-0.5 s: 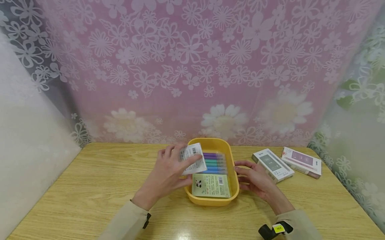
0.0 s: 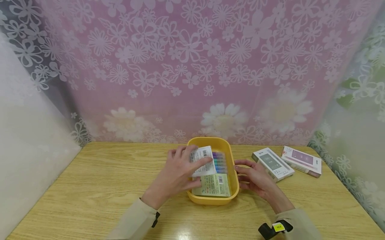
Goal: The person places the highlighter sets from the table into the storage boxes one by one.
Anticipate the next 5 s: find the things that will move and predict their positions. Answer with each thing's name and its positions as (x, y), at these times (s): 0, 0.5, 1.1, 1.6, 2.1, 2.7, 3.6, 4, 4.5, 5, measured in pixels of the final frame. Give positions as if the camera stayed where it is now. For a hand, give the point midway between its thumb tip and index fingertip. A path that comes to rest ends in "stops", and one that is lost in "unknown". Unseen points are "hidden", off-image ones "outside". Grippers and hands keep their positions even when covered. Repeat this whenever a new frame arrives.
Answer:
white highlighter pack with barcode label: (199, 162) (207, 167) (210, 171) (211, 174) (211, 176) (210, 180) stops
left hand: (210, 168) (218, 173) (221, 177) (222, 180) (223, 181) (223, 184) (223, 189) (223, 185) (203, 159) (191, 158)

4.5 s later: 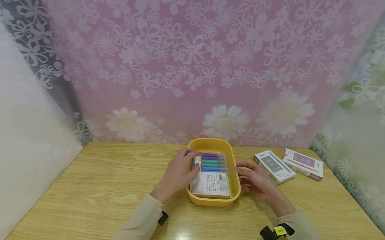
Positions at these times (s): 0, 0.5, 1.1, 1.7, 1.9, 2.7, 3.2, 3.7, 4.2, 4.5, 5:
white highlighter box with gray-green panel: (274, 166) (274, 166) (274, 166) (274, 166) (274, 166) (274, 167) (273, 166) (270, 167) (269, 170) (266, 164) (258, 156)
left hand: (205, 160) (193, 159) stops
right hand: (237, 166) (238, 166) (239, 165) (242, 163) (247, 162) (270, 161) (271, 164) (270, 167) (269, 170) (266, 166) (260, 158)

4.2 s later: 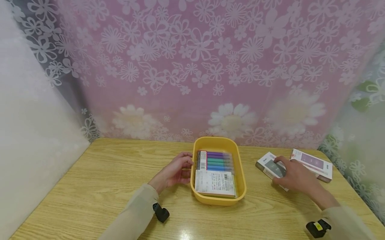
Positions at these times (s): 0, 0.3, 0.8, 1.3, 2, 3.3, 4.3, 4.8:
white highlighter box with gray-green panel: (277, 169) (274, 164) (266, 155) (256, 153) (243, 150) (221, 151) (215, 155) (214, 156)
right hand: (276, 170) (274, 166) (268, 157) (259, 155) (246, 153) (227, 155) (219, 158) (219, 159)

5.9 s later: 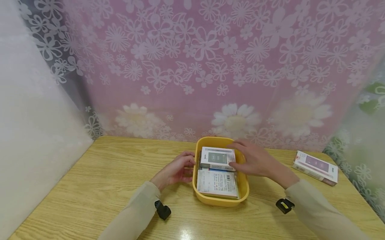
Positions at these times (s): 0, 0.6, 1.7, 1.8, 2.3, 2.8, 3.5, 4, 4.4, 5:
white highlighter box with purple panel: (316, 167) (316, 167) (316, 167) (316, 167) (316, 167) (312, 166) (312, 170) (311, 171) (305, 163) (290, 167)
right hand: (232, 156) (250, 153) (283, 157) (286, 157) (298, 157) (306, 161) (313, 167) (312, 168) (306, 165) (293, 169)

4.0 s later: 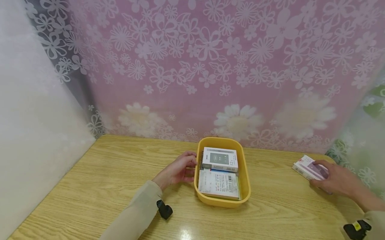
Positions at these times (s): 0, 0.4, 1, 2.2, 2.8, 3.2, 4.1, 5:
white highlighter box with purple panel: (315, 173) (309, 165) (294, 169) (269, 170) (259, 172) (247, 172) (230, 173) (222, 176)
right hand: (315, 170) (308, 167) (295, 171) (271, 173) (262, 174) (252, 175) (234, 176) (227, 180)

